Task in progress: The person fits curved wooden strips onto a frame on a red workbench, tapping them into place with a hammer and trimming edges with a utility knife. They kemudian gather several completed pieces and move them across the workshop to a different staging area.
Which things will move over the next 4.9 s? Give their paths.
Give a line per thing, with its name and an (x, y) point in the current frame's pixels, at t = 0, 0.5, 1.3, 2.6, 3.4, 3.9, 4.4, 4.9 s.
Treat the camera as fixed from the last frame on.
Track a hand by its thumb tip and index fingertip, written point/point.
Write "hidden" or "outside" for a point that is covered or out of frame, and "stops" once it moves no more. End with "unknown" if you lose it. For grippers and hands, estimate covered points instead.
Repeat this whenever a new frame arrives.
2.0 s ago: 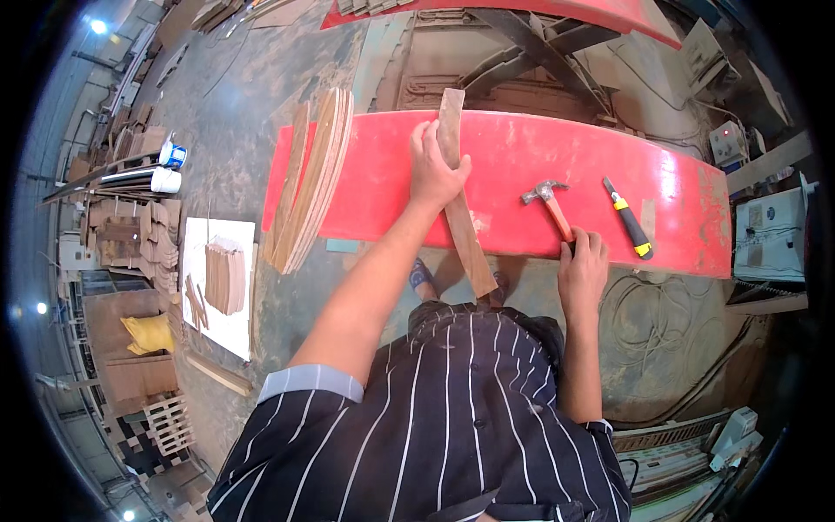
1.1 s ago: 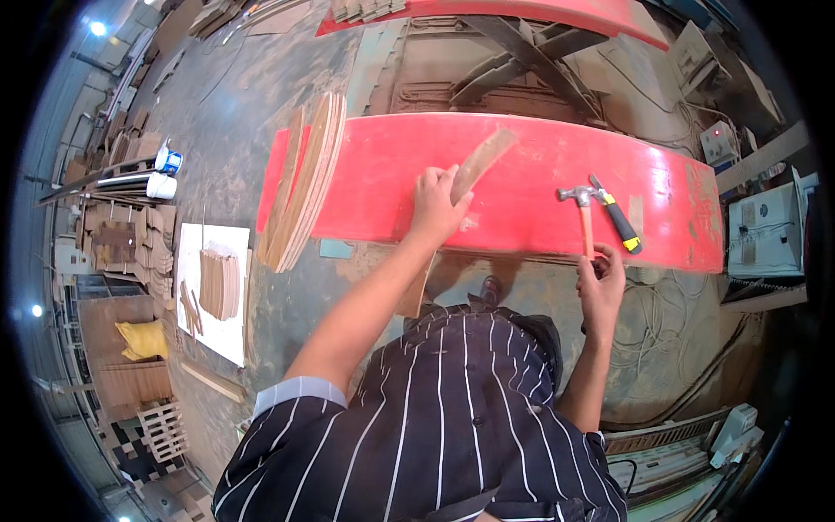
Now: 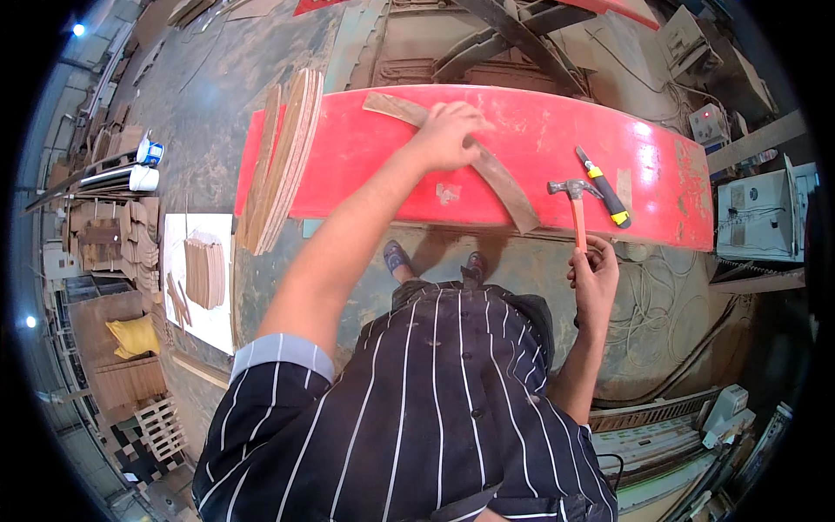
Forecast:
curved wooden strip: (467, 146) (464, 154) (463, 165) (464, 161) (464, 154) (460, 146) (457, 147) (455, 156)
claw hammer: (581, 235) (562, 195) (554, 199) (531, 222) (521, 222) (541, 201) (528, 185) (526, 181)
left hand: (473, 149)/(490, 131) (467, 133)/(468, 113) (468, 143)/(472, 122) (461, 124)/(458, 121) (463, 123)/(457, 123) (464, 124)/(457, 124) (462, 129)/(459, 112) (466, 141)/(472, 110)
right hand: (578, 248)/(583, 240) (567, 215)/(574, 198) (545, 213)/(551, 202) (507, 255)/(532, 245) (507, 236)/(515, 236) (537, 217)/(545, 203) (533, 203)/(535, 180) (542, 193)/(527, 169)

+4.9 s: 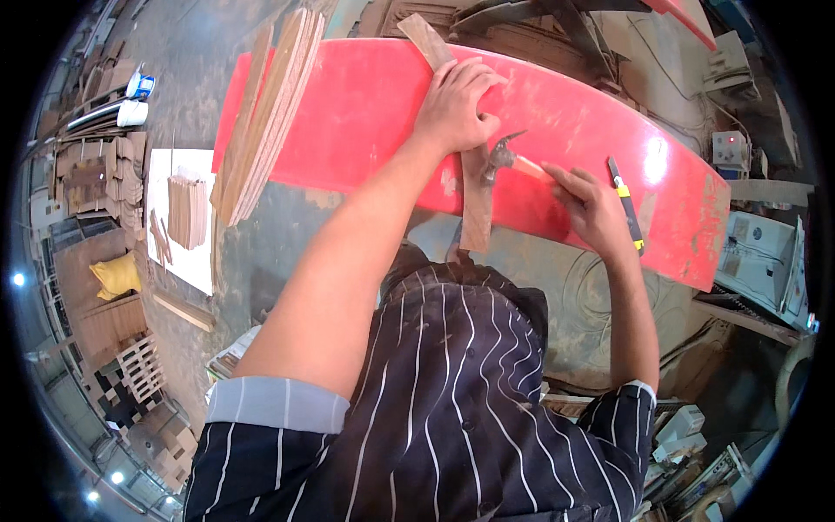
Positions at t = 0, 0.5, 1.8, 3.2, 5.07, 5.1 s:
claw hammer: (545, 175) (545, 163) (585, 189) stops
yellow and black utility knife: (626, 205) (626, 205) (627, 201) (516, 234) (505, 232) (506, 232)
right hand: (560, 193)/(550, 163) (567, 190)/(545, 161) (629, 209)/(642, 193) (524, 245)/(522, 211) (511, 245)/(512, 215) (512, 246)/(513, 215)

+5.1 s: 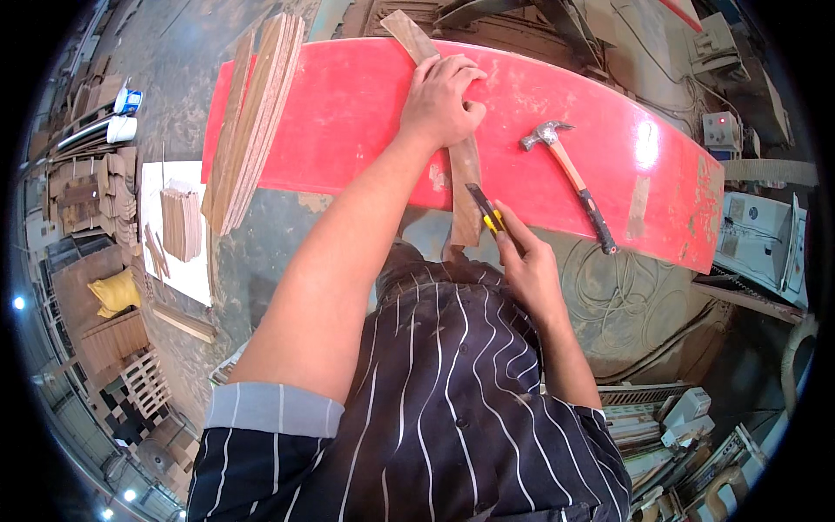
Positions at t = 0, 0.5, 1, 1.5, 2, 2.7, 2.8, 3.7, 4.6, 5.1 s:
claw hammer: (574, 176) (574, 176) (574, 176) (574, 176) (574, 176) (574, 176) (574, 175) (532, 223) (562, 229) (517, 238)
yellow and black utility knife: (496, 224) (507, 231) (517, 212) (508, 215) (513, 208) (603, 158) (605, 166) stops
right hand: (503, 238)/(502, 207) (514, 242)/(512, 212) (523, 227)/(524, 192) (515, 231)/(515, 197) (517, 226)/(521, 199) (593, 194)/(611, 171) (580, 195)/(596, 173) (528, 233)/(532, 220) (562, 234)/(544, 243) (521, 258)/(520, 257)

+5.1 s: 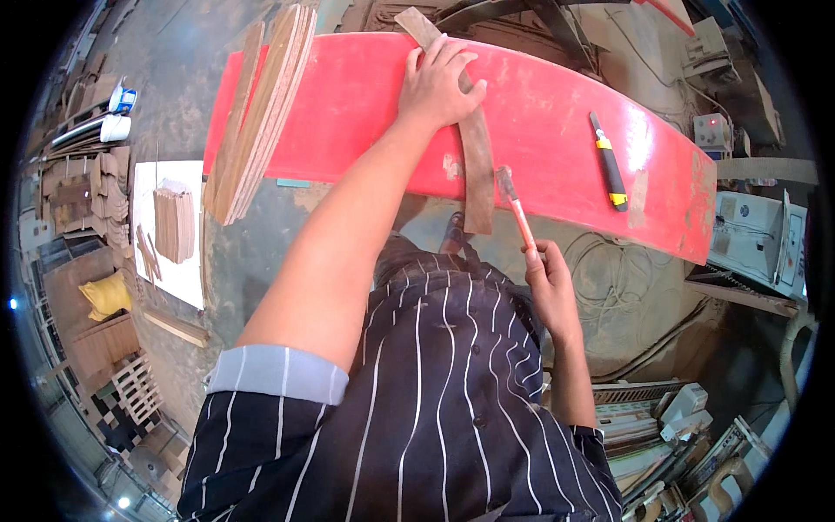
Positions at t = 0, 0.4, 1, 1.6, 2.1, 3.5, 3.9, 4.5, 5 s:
claw hammer: (526, 230) (524, 232) (546, 190) (554, 168) stops
yellow and black utility knife: (609, 162) (609, 162) (609, 162) (603, 180) (504, 227) (502, 228) (507, 224) (504, 212) (505, 214)
left hand: (479, 83)/(470, 55) (479, 80)/(472, 49) (477, 76)/(468, 50) (477, 104)/(487, 66) (475, 93)/(484, 67) stops
right hand: (529, 250)/(527, 250) (521, 258)/(518, 265) (551, 217)/(560, 208) (607, 180)/(600, 169) (506, 232)/(504, 205) (503, 226)/(499, 204) (509, 219)/(502, 197) (506, 218)/(500, 190) (506, 211)/(496, 191)

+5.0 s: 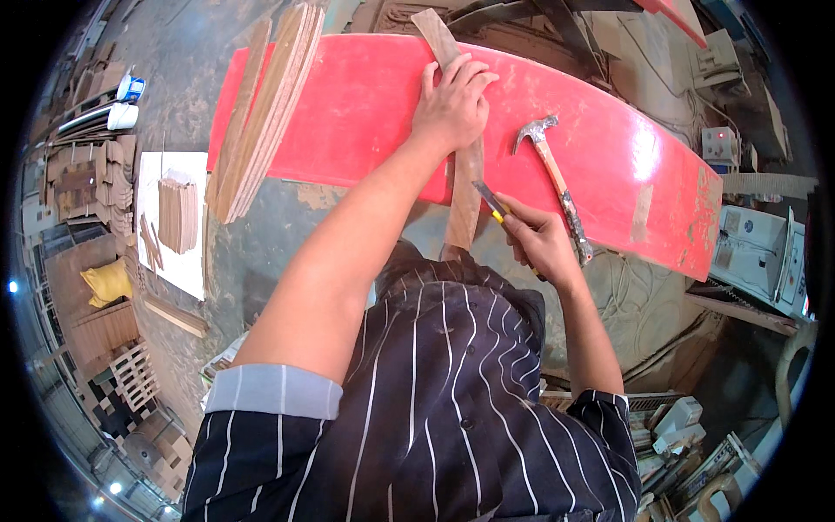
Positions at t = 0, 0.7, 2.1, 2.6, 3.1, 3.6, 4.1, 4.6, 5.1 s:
curved wooden strip: (468, 128) (468, 127) (470, 125) (467, 126) (465, 130) (461, 143) (461, 150) stops
yellow and black utility knife: (506, 223) (505, 218) (503, 218) (513, 200) (493, 218) (486, 234) stops
right hand: (507, 220)/(499, 199) (500, 227)/(503, 194) (493, 236)/(507, 198) (512, 205)/(511, 185) (493, 217)/(491, 194) (485, 232)/(478, 209) (483, 235)/(479, 217) (480, 233)/(483, 221) (480, 228)/(485, 225)

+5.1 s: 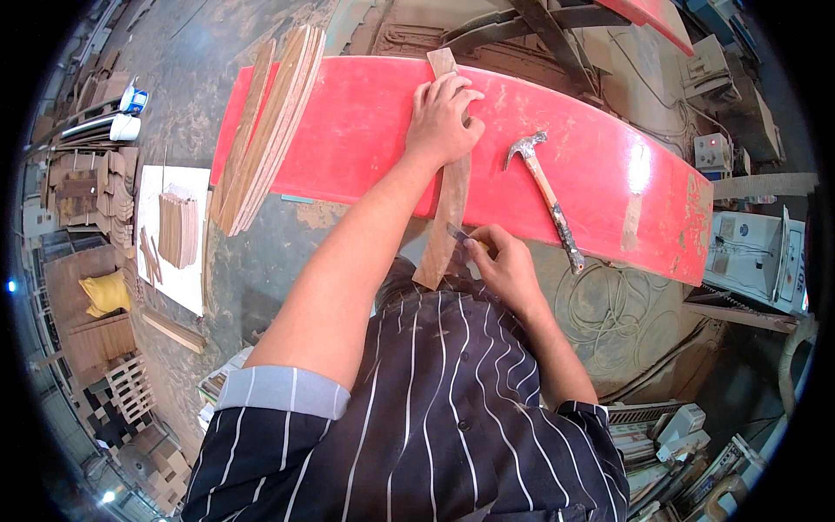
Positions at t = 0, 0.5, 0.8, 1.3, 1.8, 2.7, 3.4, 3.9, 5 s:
curved wooden strip: (456, 169) (456, 169) (456, 169) (458, 168) (459, 169) (464, 171) (475, 167) (472, 158) (457, 128)
claw hammer: (547, 192) (547, 192) (547, 192) (547, 192) (547, 192) (547, 192) (547, 192) (547, 192) (561, 209)
yellow and black utility knife: (483, 252) (485, 251) (485, 252) (487, 245) (482, 251) (475, 248) (479, 251) (592, 208) (611, 190)
right hand: (474, 244)/(479, 241) (474, 245)/(479, 243) (472, 239)/(476, 237) (469, 234)/(461, 219) (465, 233)/(457, 220) (471, 239)/(466, 223) (474, 243)/(469, 229) (579, 190)/(573, 176) (567, 230)/(564, 216)

